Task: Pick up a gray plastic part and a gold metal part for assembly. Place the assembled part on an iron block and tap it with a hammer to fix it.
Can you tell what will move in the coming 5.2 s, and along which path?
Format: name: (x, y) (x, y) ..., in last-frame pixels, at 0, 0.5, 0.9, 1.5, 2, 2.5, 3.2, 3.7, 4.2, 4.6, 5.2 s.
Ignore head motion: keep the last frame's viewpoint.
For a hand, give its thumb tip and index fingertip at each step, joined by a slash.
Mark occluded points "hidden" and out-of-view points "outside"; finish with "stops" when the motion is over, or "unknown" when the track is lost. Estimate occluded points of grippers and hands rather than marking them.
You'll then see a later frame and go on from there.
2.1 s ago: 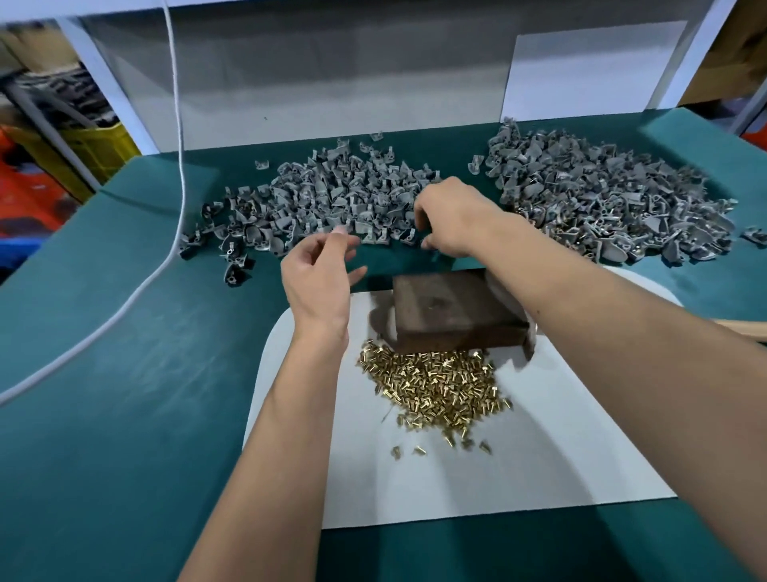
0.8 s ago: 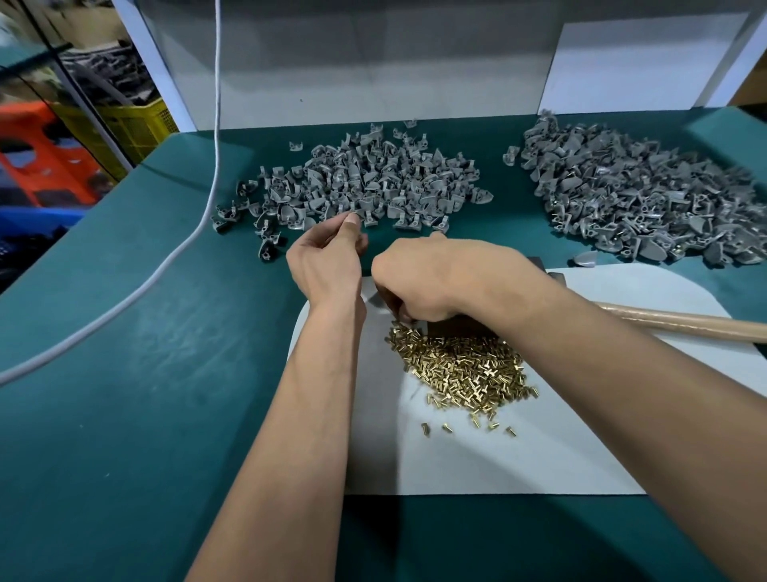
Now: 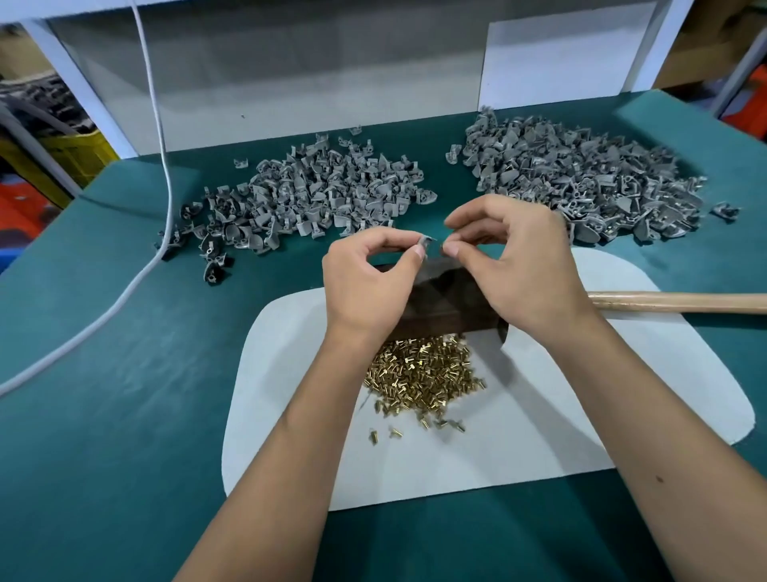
wooden-handled hammer: (641, 302) (641, 302) (641, 302) (641, 302) (641, 302) (641, 302) (641, 302) (641, 301) (627, 270) (613, 287) (616, 264)
small gray plastic part: (424, 242) (440, 250) (442, 246) (439, 248) (436, 251) (433, 241) (435, 251) (436, 275) stops
small brass rivet: hidden hidden hidden hidden (444, 252) hidden hidden (436, 271) stops
left hand: (419, 248)/(425, 241) (431, 252)/(436, 244) (430, 251)/(435, 241) (441, 268)/(439, 237) (436, 261)/(435, 240) (439, 260)/(433, 230) (443, 267)/(436, 242) (440, 284)/(433, 270) (431, 287)/(427, 281) stops
right hand: (447, 246)/(445, 226) (446, 251)/(474, 222) (451, 246)/(470, 232) (456, 244)/(463, 240) (451, 246)/(448, 241) (447, 243)/(443, 242) (453, 252)/(449, 251) (530, 312)/(532, 297) (496, 221)/(502, 239) (469, 221)/(481, 250) (467, 208)/(478, 227)

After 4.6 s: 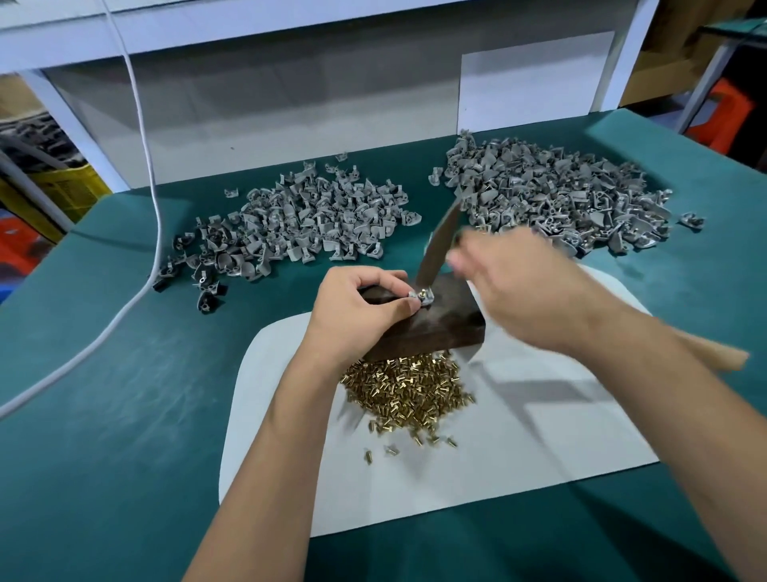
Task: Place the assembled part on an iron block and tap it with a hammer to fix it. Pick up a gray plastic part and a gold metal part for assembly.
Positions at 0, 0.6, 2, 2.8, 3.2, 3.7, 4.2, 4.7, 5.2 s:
wooden-handled hammer: (587, 300) (587, 278) (603, 303) (616, 308) stops
small gray plastic part: (424, 296) (423, 295) (420, 300) (418, 291) (447, 254) hidden hidden hidden hidden
left hand: (417, 307)/(413, 300) (417, 307)/(413, 300) (418, 305)/(414, 301) (409, 294)/(413, 294) (372, 256)/(383, 265) (257, 279)/(249, 265) (304, 300)/(316, 294) (285, 284)/(294, 270) (293, 274)/(289, 270)
right hand: (448, 244)/(462, 270) (444, 233)/(457, 250) (438, 255)/(458, 273) (438, 282)/(438, 267) (432, 265)/(469, 271) (391, 252)/(414, 246) (362, 272)/(368, 258) (326, 370)/(323, 347) (313, 333)/(315, 336)

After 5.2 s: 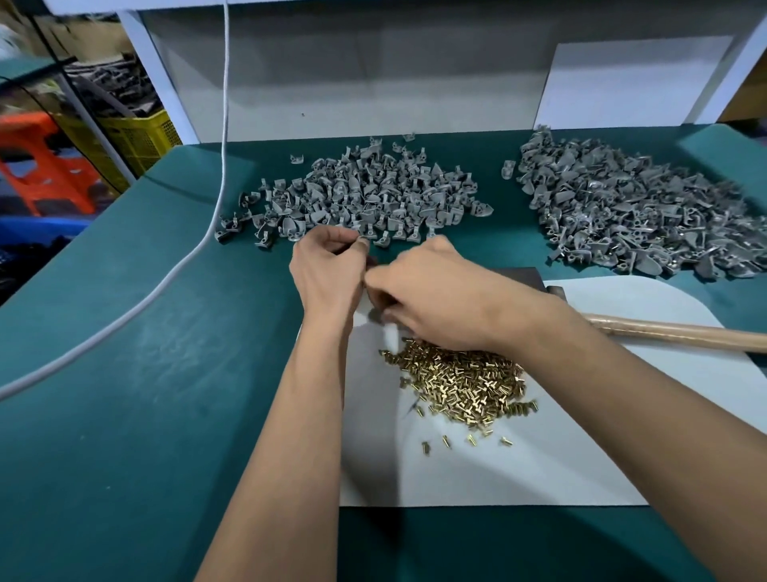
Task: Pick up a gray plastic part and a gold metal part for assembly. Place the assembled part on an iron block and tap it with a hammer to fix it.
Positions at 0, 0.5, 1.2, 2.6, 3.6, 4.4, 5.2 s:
wooden-handled hammer: (671, 334) (671, 334) (671, 334) (671, 334) (671, 334) (713, 312) (704, 338)
small gray plastic part: hidden (477, 240) (509, 262) (500, 260) (502, 276) (496, 288) (495, 291)
left hand: (362, 246)/(360, 242) (468, 252)/(475, 238) (499, 267)/(507, 258) (497, 285)/(498, 250) (491, 289)/(510, 266) (484, 293)/(486, 289) (487, 296)/(489, 285)
right hand: (382, 308)/(385, 310) (526, 253)/(510, 244) (524, 257)/(534, 249) (519, 264)/(515, 263) (522, 262)/(522, 262) (577, 256)/(579, 260) (524, 241)/(533, 259)

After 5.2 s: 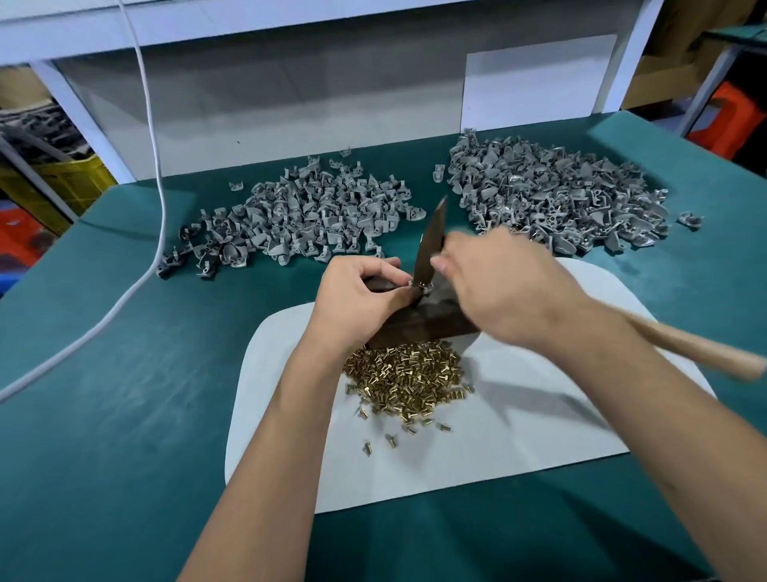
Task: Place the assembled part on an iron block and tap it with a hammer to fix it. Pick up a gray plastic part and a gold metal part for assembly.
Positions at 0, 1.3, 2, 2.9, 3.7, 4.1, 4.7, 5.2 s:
wooden-handled hammer: (593, 306) (630, 324) stops
small gray plastic part: (423, 289) (418, 275) (426, 271) (431, 262) (430, 261) (449, 267) (429, 295) (432, 285)
left hand: (417, 295)/(415, 285) (409, 278)/(413, 276) (418, 263)/(416, 265) (413, 257)/(416, 263) (410, 255)/(417, 263) (386, 248)/(391, 257) (402, 244)/(415, 254) (447, 293)/(426, 287)
right hand: (433, 241)/(447, 256) (479, 270)/(482, 265) (414, 280)/(420, 264) (421, 269)/(425, 261) (429, 275)/(426, 265) (469, 262)/(441, 258) (415, 262)/(414, 246) (462, 237)/(451, 223)

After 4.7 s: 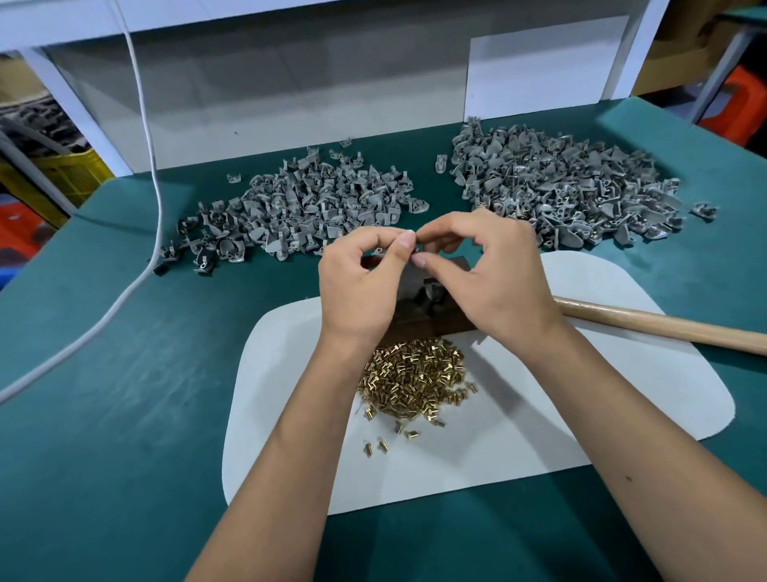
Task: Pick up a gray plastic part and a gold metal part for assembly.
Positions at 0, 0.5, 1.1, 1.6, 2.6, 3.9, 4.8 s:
small gray plastic part: (431, 292) (435, 280) (421, 253) (429, 253) (428, 257) (422, 246) (424, 254)
left hand: (403, 238)/(416, 248) (450, 289)/(428, 283) (405, 260)/(415, 245) (419, 260)/(422, 246) (420, 261)/(421, 250) (420, 255)/(431, 249) (429, 275)/(421, 249)
right hand: (417, 257)/(416, 240) (465, 230)/(454, 216) (435, 257)/(432, 244) (438, 253)/(455, 242) (441, 250)/(442, 241) (440, 253)/(433, 255) (436, 257)/(434, 260)

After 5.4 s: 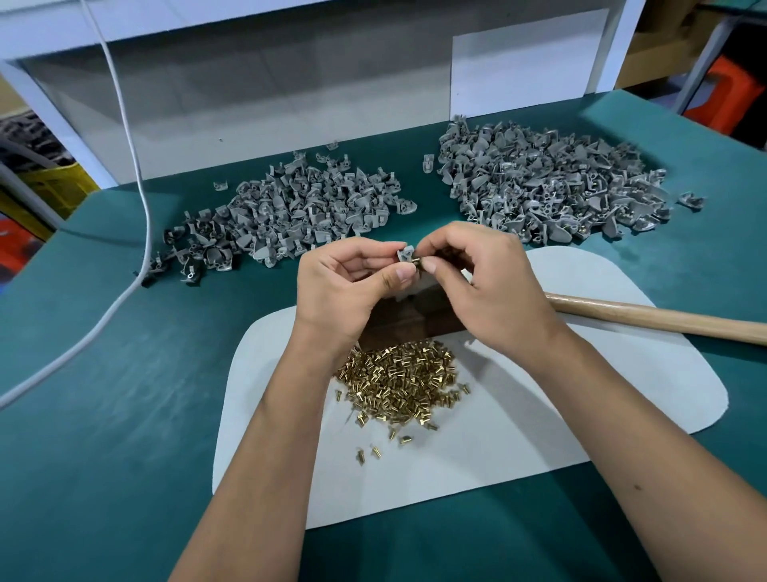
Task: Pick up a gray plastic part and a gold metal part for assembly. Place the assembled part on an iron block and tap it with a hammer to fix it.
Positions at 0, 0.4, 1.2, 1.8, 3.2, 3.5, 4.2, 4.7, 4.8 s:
wooden-handled hammer: (632, 314) (632, 314) (632, 314) (632, 314) (622, 309) (603, 312) (615, 272) (619, 325) (618, 288)
small gray plastic part: (406, 256) (405, 250) (417, 250) (418, 264) (423, 291) stops
small brass rivet: (416, 260) (415, 256) hidden hidden (419, 285) (420, 284) (422, 283) hidden hidden
left hand: (413, 273)/(404, 250) (407, 266)/(405, 247) (425, 272)/(415, 246) (427, 277)/(423, 254) (412, 297)/(411, 292) stops
right hand: (428, 261)/(419, 257) (426, 248)/(424, 247) (433, 249)/(431, 250) (431, 252)/(425, 258) (444, 256)/(463, 270) (441, 252)/(460, 263) (436, 225)/(453, 236) (431, 244)/(450, 256) (436, 241)/(452, 250)

